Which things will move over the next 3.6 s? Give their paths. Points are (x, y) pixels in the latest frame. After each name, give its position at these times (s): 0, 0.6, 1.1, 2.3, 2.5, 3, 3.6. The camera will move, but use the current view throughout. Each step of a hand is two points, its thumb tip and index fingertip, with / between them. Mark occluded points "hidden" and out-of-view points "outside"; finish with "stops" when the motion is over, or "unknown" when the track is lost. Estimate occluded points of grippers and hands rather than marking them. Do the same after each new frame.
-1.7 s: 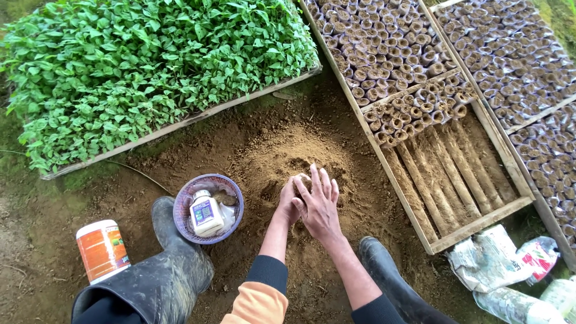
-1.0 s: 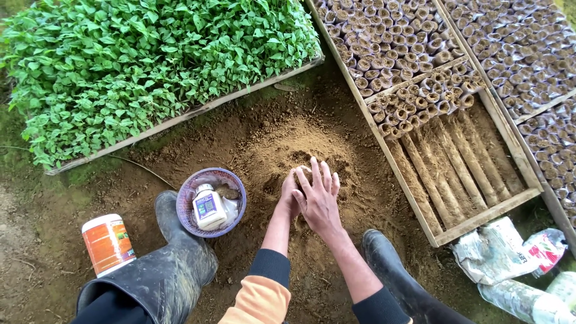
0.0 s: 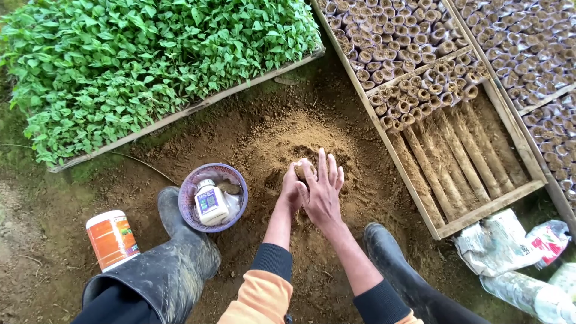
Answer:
small soil-filled plastic seedling bag: (303, 169) (300, 172) (304, 173) (307, 173) (309, 172) (303, 174) (399, 161)
left hand: (301, 160)/(311, 165) (294, 161)/(304, 164) (301, 165)/(309, 166) (297, 162)/(316, 162) (295, 165)/(312, 165) (302, 164)/(305, 175) (342, 188)/(334, 187)
right hand: (297, 182)/(302, 160) (324, 179)/(332, 156) (301, 190)/(302, 168) (304, 186)/(308, 165) (307, 184)/(298, 172) (306, 190)/(305, 176) (396, 164)/(395, 162)

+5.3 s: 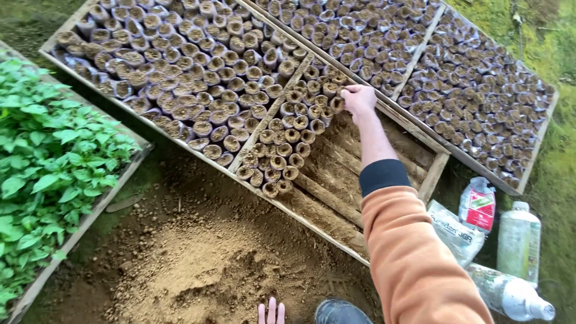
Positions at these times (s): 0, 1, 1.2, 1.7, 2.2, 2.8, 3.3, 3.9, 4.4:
left hand: outside/(287, 304) outside outside outside outside outside outside outside outside
right hand: (342, 92)/(346, 88) outside outside outside outside outside outside outside outside

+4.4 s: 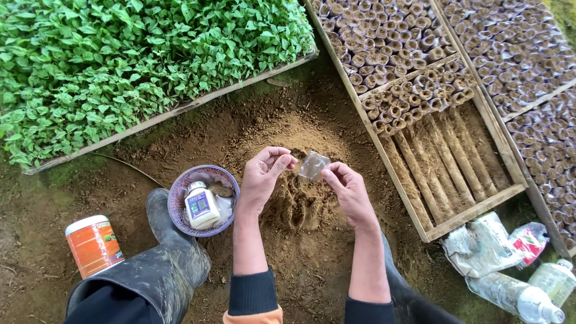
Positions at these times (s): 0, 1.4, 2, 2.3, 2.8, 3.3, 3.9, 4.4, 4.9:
small clear plastic seedling bag: (312, 166) (298, 167) (294, 171) (293, 184) (292, 200) stops
left hand: (290, 155)/(292, 152) (294, 160)/(291, 144) (308, 162)/(300, 139) (295, 216)/(282, 191) (300, 224)/(294, 202) (295, 216)/(289, 202) (297, 213)/(291, 203) (293, 209)/(291, 195) (294, 209)/(288, 198)
right hand: (323, 170)/(320, 173) (304, 166)/(305, 153) (291, 201)/(316, 157) (283, 196)/(283, 170) (292, 197)/(285, 179) (306, 200)/(301, 175) (300, 204)/(305, 167) (296, 195)/(292, 181) (303, 197)/(291, 170)

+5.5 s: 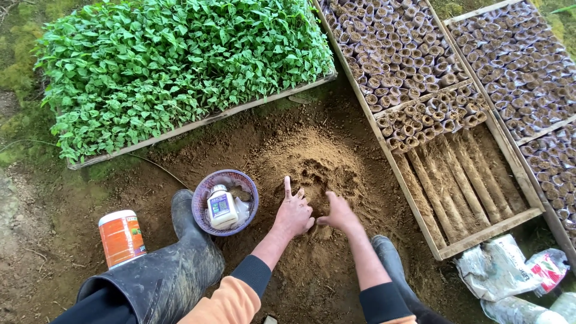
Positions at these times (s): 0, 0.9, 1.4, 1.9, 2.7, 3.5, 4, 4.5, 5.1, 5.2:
left hand: (312, 220)/(304, 211) (308, 216)/(303, 207) (305, 215)/(303, 208) (308, 216)/(304, 209) (307, 217)/(303, 208) (310, 219)/(306, 205) (300, 197)/(303, 197) (294, 188)/(309, 191) (296, 185)/(311, 190) (297, 185)/(312, 190)
right hand: (316, 221)/(323, 191) (315, 216)/(311, 184) (320, 209)/(309, 192) (316, 216)/(316, 191) (322, 209)/(310, 192) (314, 203)/(306, 199) (315, 200)/(312, 198) (307, 202)/(306, 200) (307, 194)/(306, 185) (306, 194)/(304, 186)

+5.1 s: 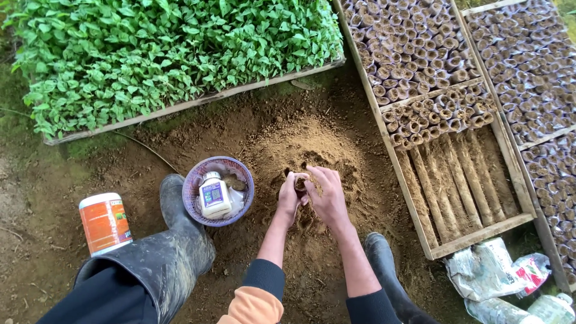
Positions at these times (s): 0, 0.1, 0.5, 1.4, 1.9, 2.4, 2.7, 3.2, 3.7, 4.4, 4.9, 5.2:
small clear plastic seedling bag: (301, 184) (304, 184) (302, 190) (297, 186) (305, 188) (308, 185) (310, 185) (312, 184) (313, 183) (306, 185) (301, 187) (298, 186)
left hand: (293, 171)/(308, 176) (294, 170)/(309, 177) (299, 167)/(312, 179) (291, 173)/(304, 181) (299, 173)/(311, 181) (303, 172)/(316, 180) (306, 171)/(317, 180) (307, 168)/(318, 178) (308, 169)/(317, 177) (303, 169)/(313, 179) (298, 170)/(307, 179) (293, 171)/(303, 179)
right hand: (305, 183)/(304, 172) (304, 182)/(302, 173) (304, 188)/(301, 184) (317, 188)/(313, 181) (313, 191)/(314, 185) (309, 194)/(312, 188) (311, 194)/(312, 192) (308, 193)/(314, 188) (308, 191)/(313, 190) (302, 195)/(305, 180) (295, 202)/(300, 185) (293, 200)/(298, 186)

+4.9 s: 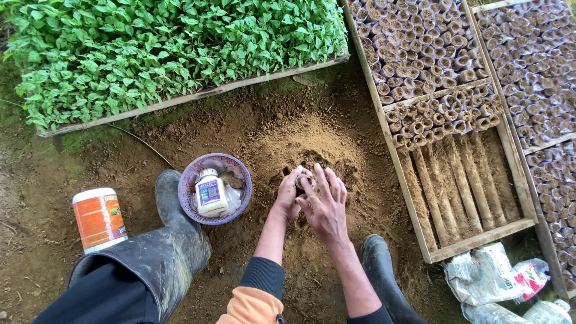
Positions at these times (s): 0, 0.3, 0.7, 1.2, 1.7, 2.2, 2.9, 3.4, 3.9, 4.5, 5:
small clear plastic seedling bag: (302, 183) (299, 182) (296, 183) (290, 183) (306, 185) (306, 185) (306, 186) (301, 186) (299, 185) (300, 181) (307, 180)
left hand: (300, 166)/(310, 175) (295, 167)/(305, 175) (293, 169)/(302, 178) (287, 167)/(297, 176) (302, 171)/(312, 178) (307, 171)/(315, 178) (309, 173)/(316, 178) (305, 172)/(307, 181) (302, 172)/(309, 178) (299, 171)/(308, 179) (308, 169)/(312, 179)
right hand: (296, 199)/(302, 181) (295, 197)/(300, 183) (309, 189)/(308, 174) (315, 190)/(312, 182) (303, 196)/(326, 170) (299, 201)/(305, 179) (302, 199)/(304, 177) (295, 203)/(302, 177) (296, 199)/(298, 177) (310, 192)/(307, 177) (312, 187)/(311, 186)

